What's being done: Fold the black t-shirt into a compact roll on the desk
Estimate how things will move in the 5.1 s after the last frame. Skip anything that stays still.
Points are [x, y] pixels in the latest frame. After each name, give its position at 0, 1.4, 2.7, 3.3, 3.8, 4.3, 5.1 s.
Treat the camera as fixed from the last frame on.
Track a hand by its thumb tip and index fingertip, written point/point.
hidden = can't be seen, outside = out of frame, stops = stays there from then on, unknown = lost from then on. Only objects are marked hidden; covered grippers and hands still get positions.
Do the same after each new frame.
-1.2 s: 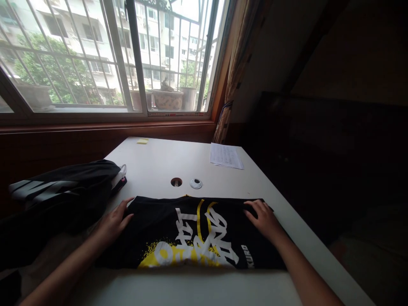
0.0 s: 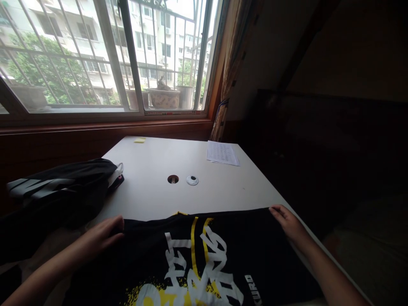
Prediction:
left hand: [124, 233]/[122, 233] [129, 226]/[129, 226] [120, 219]/[120, 218] [146, 226]/[157, 221] [196, 233]/[202, 214] [170, 242]/[182, 227] [141, 282]/[155, 253]
right hand: [271, 209]/[269, 210] [222, 204]/[220, 203] [191, 213]/[191, 209] [236, 213]/[238, 209] [261, 211]/[262, 210] [266, 214]/[262, 206] [209, 305]/[199, 263]

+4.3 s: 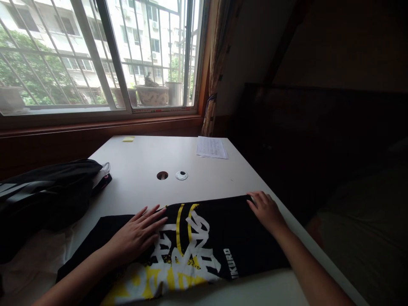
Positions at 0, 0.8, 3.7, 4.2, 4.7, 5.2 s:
black t-shirt with yellow and white print: [178, 245] [172, 250] [193, 240] [188, 233] stops
left hand: [157, 235]/[168, 219] [129, 274]/[141, 246] [111, 206]/[112, 198] [142, 228]/[151, 219] [117, 262]/[135, 249] [93, 258]/[112, 249]
right hand: [250, 202]/[247, 195] [193, 287]/[184, 251] [277, 192]/[275, 190] [247, 199]/[245, 195] [172, 278]/[171, 266] [181, 257]/[176, 257]

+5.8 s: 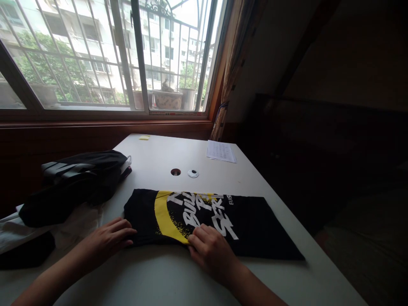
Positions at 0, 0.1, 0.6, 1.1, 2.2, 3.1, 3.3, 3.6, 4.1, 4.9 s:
left hand: [130, 239]/[137, 235] [130, 239]/[137, 237] [129, 223]/[136, 220] [134, 224]/[139, 218] [125, 232]/[135, 234] [140, 236]/[144, 242] [142, 240]/[148, 242] [190, 260]/[194, 250] [210, 252]/[209, 248] [178, 197]/[179, 185]
right hand: [193, 246]/[190, 245] [193, 246]/[190, 245] [197, 235]/[193, 234] [198, 232]/[196, 231] [191, 254]/[189, 254] [250, 249]/[238, 248] [256, 257]/[244, 255] [268, 258]/[257, 250] [300, 260]/[290, 252] [220, 211]/[220, 196]

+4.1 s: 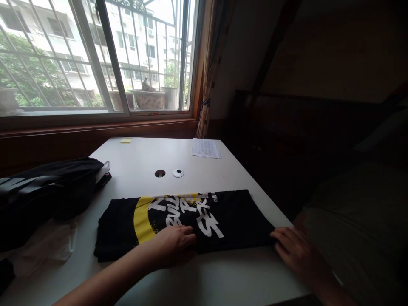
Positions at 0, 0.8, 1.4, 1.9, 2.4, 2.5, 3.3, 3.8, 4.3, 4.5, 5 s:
left hand: [193, 251]/[192, 247] [161, 199]/[162, 187] [170, 202]/[175, 189] [204, 271]/[221, 246] [173, 269]/[191, 260] [170, 265]/[186, 254] [171, 251]/[171, 256] [170, 253]/[171, 260] [170, 259]/[171, 263] [171, 259]/[174, 262] [175, 267]/[190, 251]
right hand: [277, 243]/[269, 237] [204, 208]/[204, 193] [227, 196]/[229, 186] [228, 195]/[229, 185] [232, 194]/[229, 187] [229, 197]/[226, 190] [220, 248]/[215, 251] [199, 252]/[195, 249] [253, 234]/[241, 234] [272, 231]/[259, 229] [287, 234]/[279, 236]

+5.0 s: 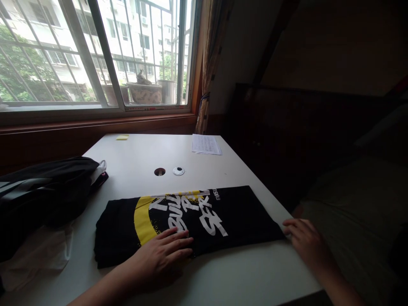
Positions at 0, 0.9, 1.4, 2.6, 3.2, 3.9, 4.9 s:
black t-shirt with yellow and white print: [185, 222] [186, 223] [187, 223] [187, 224] [202, 221] [171, 225] [185, 227]
left hand: [180, 272]/[195, 254] [149, 215]/[150, 198] [142, 210]/[143, 195] [134, 206]/[133, 193] [129, 203]/[131, 193] [120, 197]/[124, 192] [139, 210]/[145, 202]
right hand: [292, 231]/[284, 234] [194, 212]/[194, 195] [239, 201]/[241, 189] [257, 203]/[262, 209] unknown

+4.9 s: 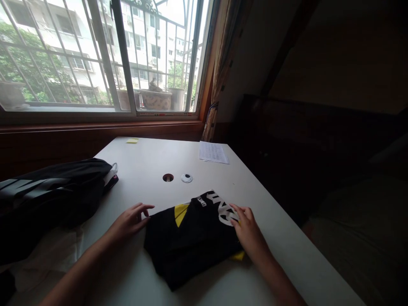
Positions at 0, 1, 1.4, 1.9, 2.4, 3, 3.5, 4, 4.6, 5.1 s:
black t-shirt with yellow and white print: [194, 238] [212, 235] [214, 234] [214, 235] [212, 235] [214, 235] [210, 244] [205, 246] [206, 243] [207, 241]
left hand: [149, 217]/[155, 209] [164, 225]/[171, 220] [196, 242]/[207, 229] [174, 217]/[182, 219] [185, 214]/[184, 206] [182, 205]/[182, 196] [174, 218]/[184, 209] [233, 221]/[234, 207] [208, 201]/[212, 191] [179, 211]/[185, 203]
right hand: [234, 220]/[229, 207] [227, 227]/[221, 226] [221, 260]/[219, 261] [223, 277]/[213, 273] [225, 282]/[208, 270] [230, 274]/[227, 265] [218, 283]/[213, 279] [244, 237]/[242, 219] [248, 238]/[247, 219] [256, 232]/[251, 220]

